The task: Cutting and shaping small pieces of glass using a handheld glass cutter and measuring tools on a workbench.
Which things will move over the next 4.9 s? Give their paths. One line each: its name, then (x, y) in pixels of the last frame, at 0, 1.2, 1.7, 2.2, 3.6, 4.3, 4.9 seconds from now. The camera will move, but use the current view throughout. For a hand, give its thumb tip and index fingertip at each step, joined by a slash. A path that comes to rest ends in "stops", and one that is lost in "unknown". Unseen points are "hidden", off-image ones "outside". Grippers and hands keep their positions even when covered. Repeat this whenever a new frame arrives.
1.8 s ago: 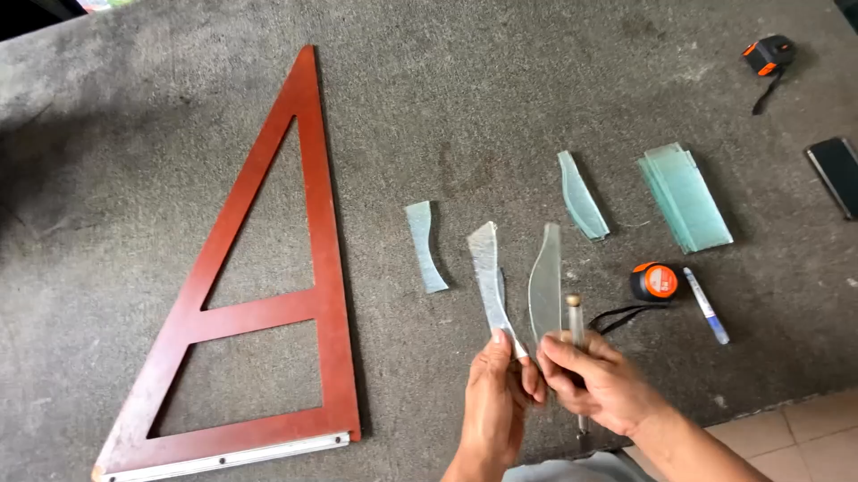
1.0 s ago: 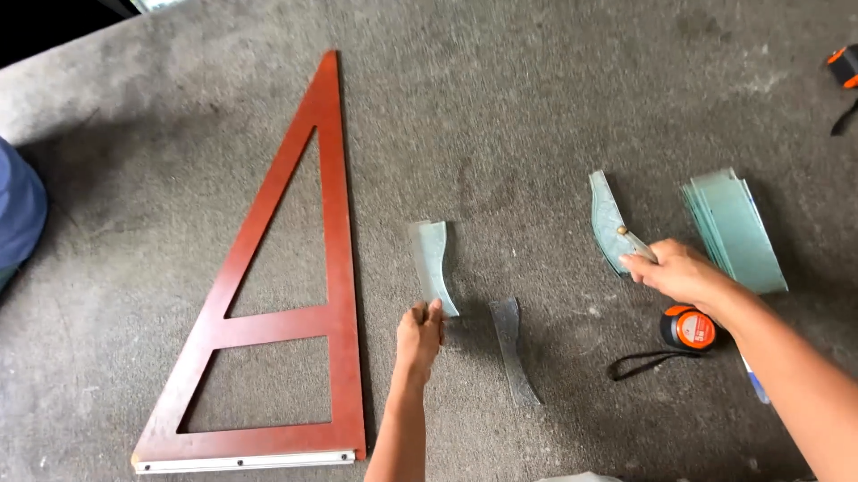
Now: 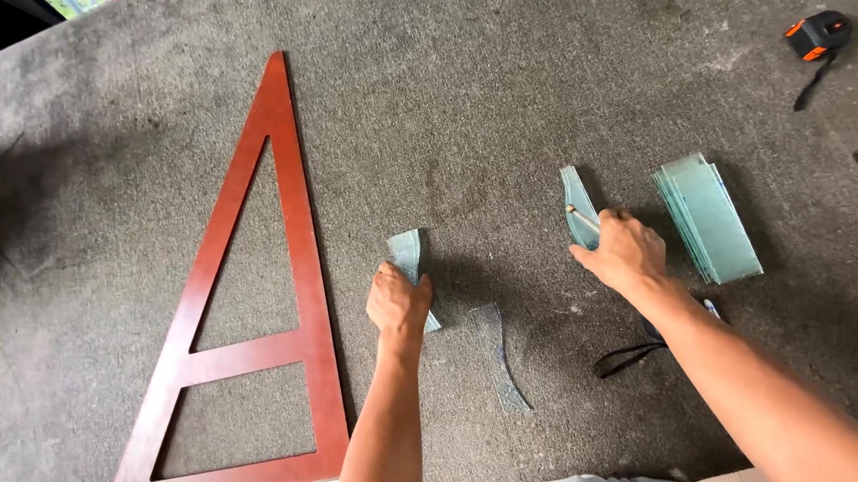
pen-style glass cutter with brass cap: (590, 224) (744, 210) (593, 346) (547, 358) (582, 364) (581, 367) (576, 356)
rectangular glass strip: (715, 218) (735, 197) (577, 357) (525, 372) (503, 376) (497, 380) (496, 370)
left hand: (423, 279)/(387, 275) (424, 277)/(402, 282) (395, 302)/(366, 293) (503, 421)/(494, 385) (516, 390)/(503, 339) stops
right hand: (576, 249)/(602, 235) (714, 234)/(753, 220) (570, 372)/(603, 351) (526, 379)/(562, 358) (551, 375)/(560, 380) (549, 375)/(556, 379) (545, 368)/(552, 374)

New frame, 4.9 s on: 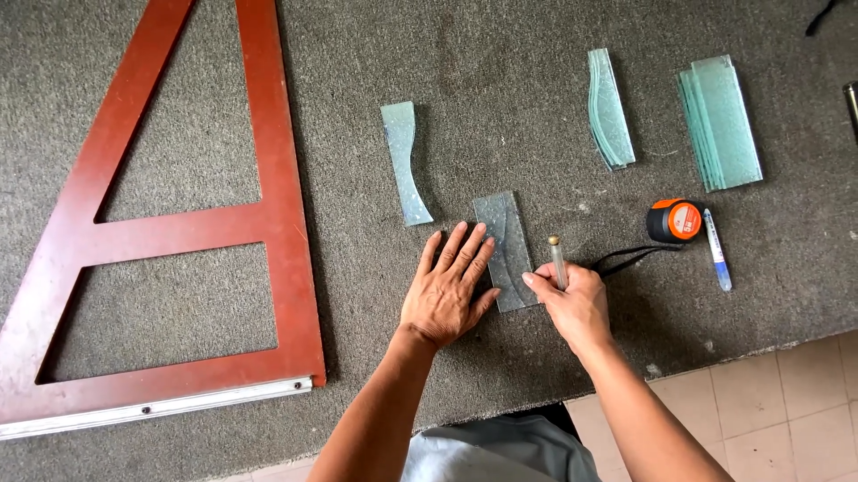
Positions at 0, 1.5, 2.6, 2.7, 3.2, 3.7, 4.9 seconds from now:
pen-style glass cutter with brass cap: (560, 270) (558, 222) (546, 221) (544, 220) (540, 233) (531, 253) (536, 291)
rectangular glass strip: (508, 252) (501, 246) (496, 242) (495, 242) (493, 239) stops
right hand: (528, 279)/(533, 286) (521, 199)/(529, 205) (520, 198)/(523, 211) (518, 198)/(522, 211) (518, 210)/(522, 221) (511, 223)/(509, 234) (511, 262)/(510, 278)

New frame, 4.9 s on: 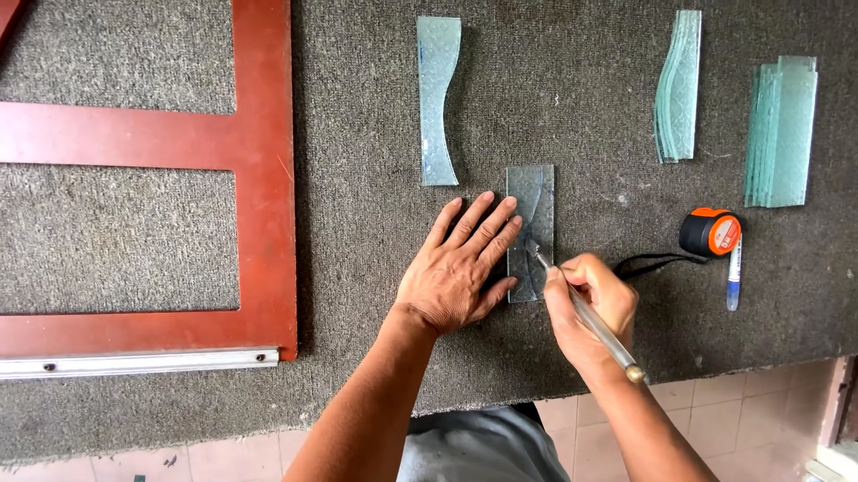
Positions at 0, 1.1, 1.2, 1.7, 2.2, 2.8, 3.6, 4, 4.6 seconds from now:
pen-style glass cutter with brass cap: (586, 312) (601, 358) (608, 360) (555, 273) (628, 322) (662, 350) (655, 231) (687, 185) (681, 178)
rectangular glass strip: (531, 233) (532, 228) (532, 228) (534, 229) (574, 255) (639, 261) hidden hidden hidden
concave curved glass piece: hidden hidden hidden hidden hidden hidden (449, 195) (413, 161) (382, 145)
convex curved glass piece: hidden hidden hidden hidden hidden hidden (670, 175) (675, 147) (668, 163)
left hand: (511, 283)/(519, 215) (510, 274)/(516, 208) (510, 274)/(516, 208) (528, 280)/(526, 221) (580, 326)/(571, 359) (638, 344)/(627, 377) (481, 274)/(484, 318) (429, 217)/(439, 245) (417, 173)/(360, 180)
right hand: (559, 274)/(556, 293) (565, 329)/(580, 336) (571, 328)/(582, 339) (544, 289)/(568, 266) (590, 319)/(593, 323) (635, 337)/(629, 379) (643, 243)/(636, 274) (668, 198)/(676, 230) (654, 191)/(666, 206)

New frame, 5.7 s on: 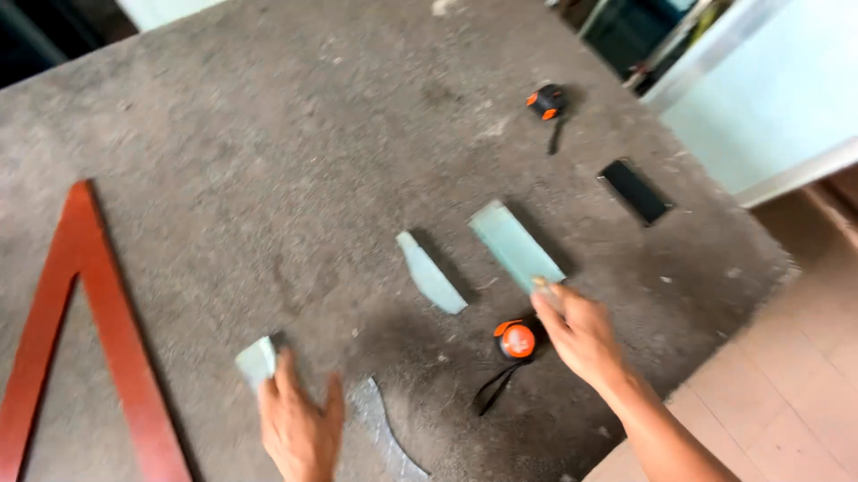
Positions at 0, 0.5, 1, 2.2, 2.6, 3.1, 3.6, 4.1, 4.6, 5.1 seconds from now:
pen-style glass cutter with brass cap: (551, 297) outside (762, 280) hidden (553, 268) (548, 192) (545, 237) (436, 369) (426, 369) (422, 366)
concave curved glass piece: (264, 372) hidden hidden (274, 350) stops
rectangular glass strip: (519, 248) (519, 248) (519, 248) (519, 248) (519, 248) (526, 205) (501, 271) (396, 419) (391, 414) (383, 414)
right hand: (537, 305)/(542, 308) outside/(852, 384) (758, 277)/(745, 272) unknown

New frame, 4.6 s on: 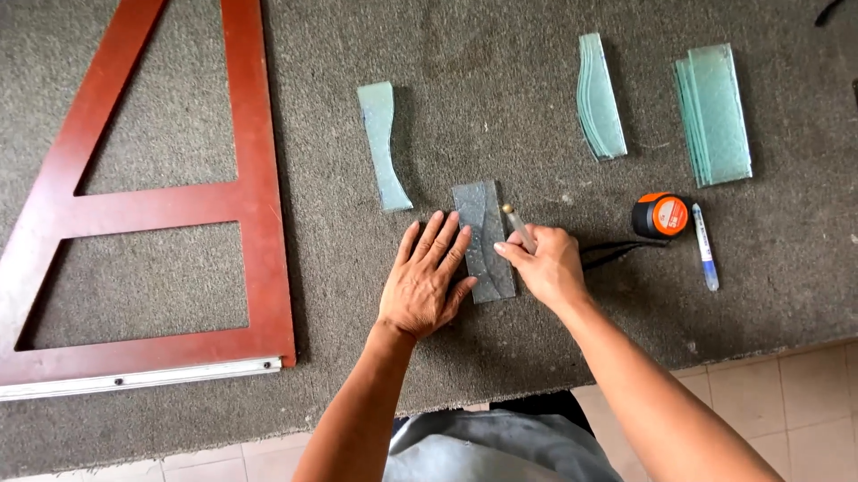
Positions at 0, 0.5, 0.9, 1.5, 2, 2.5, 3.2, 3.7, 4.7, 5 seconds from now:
pen-style glass cutter with brass cap: (523, 234) (520, 228) (515, 234) (509, 226) (508, 222) (560, 220) (506, 197) (504, 196) (499, 202) (496, 201)
rectangular glass strip: (485, 241) (478, 237) (473, 236) (454, 232) (452, 228) (446, 220) (439, 212) stops
left hand: (475, 281)/(469, 227) (473, 277)/(465, 223) (466, 276)/(460, 221) (455, 273)/(449, 219) (456, 270)/(448, 217) (452, 268)/(448, 216) (450, 264)/(445, 209) stops
right hand: (505, 252)/(511, 254) (502, 247)/(507, 252) (498, 247)/(505, 257) (489, 243)/(495, 252) (486, 239)/(492, 247) (543, 183)/(519, 199) (477, 180)/(482, 180) (480, 178)/(483, 185) (477, 181)/(481, 193) (478, 180)/(478, 194)

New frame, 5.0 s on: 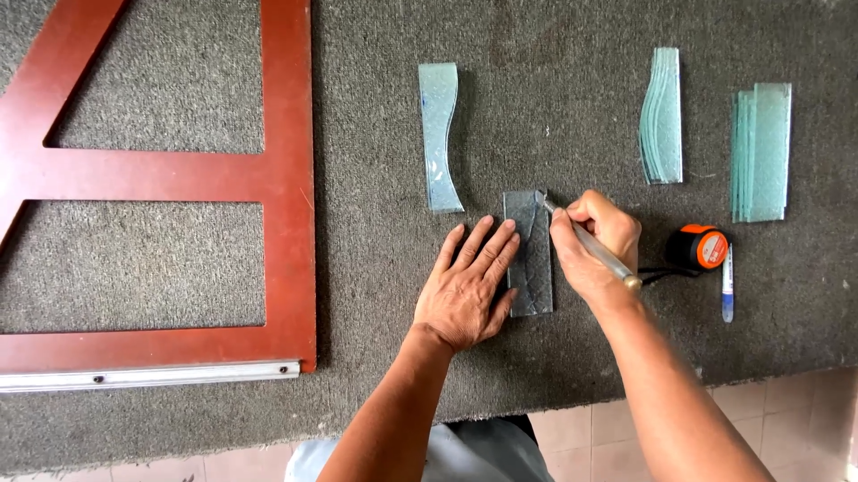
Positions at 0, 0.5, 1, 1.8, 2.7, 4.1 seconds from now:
pen-style glass cutter with brass cap: (590, 241) (587, 259) (580, 287) (587, 317) (599, 352) (653, 307)
rectangular glass strip: (528, 253) (528, 251) (529, 248) (532, 245) (527, 234) (612, 243)
right hand: (566, 213)/(569, 231) (563, 227)/(564, 244) (560, 252)/(560, 271) (553, 277)/(558, 302) (569, 327)/(582, 337) (621, 311)/(620, 343)

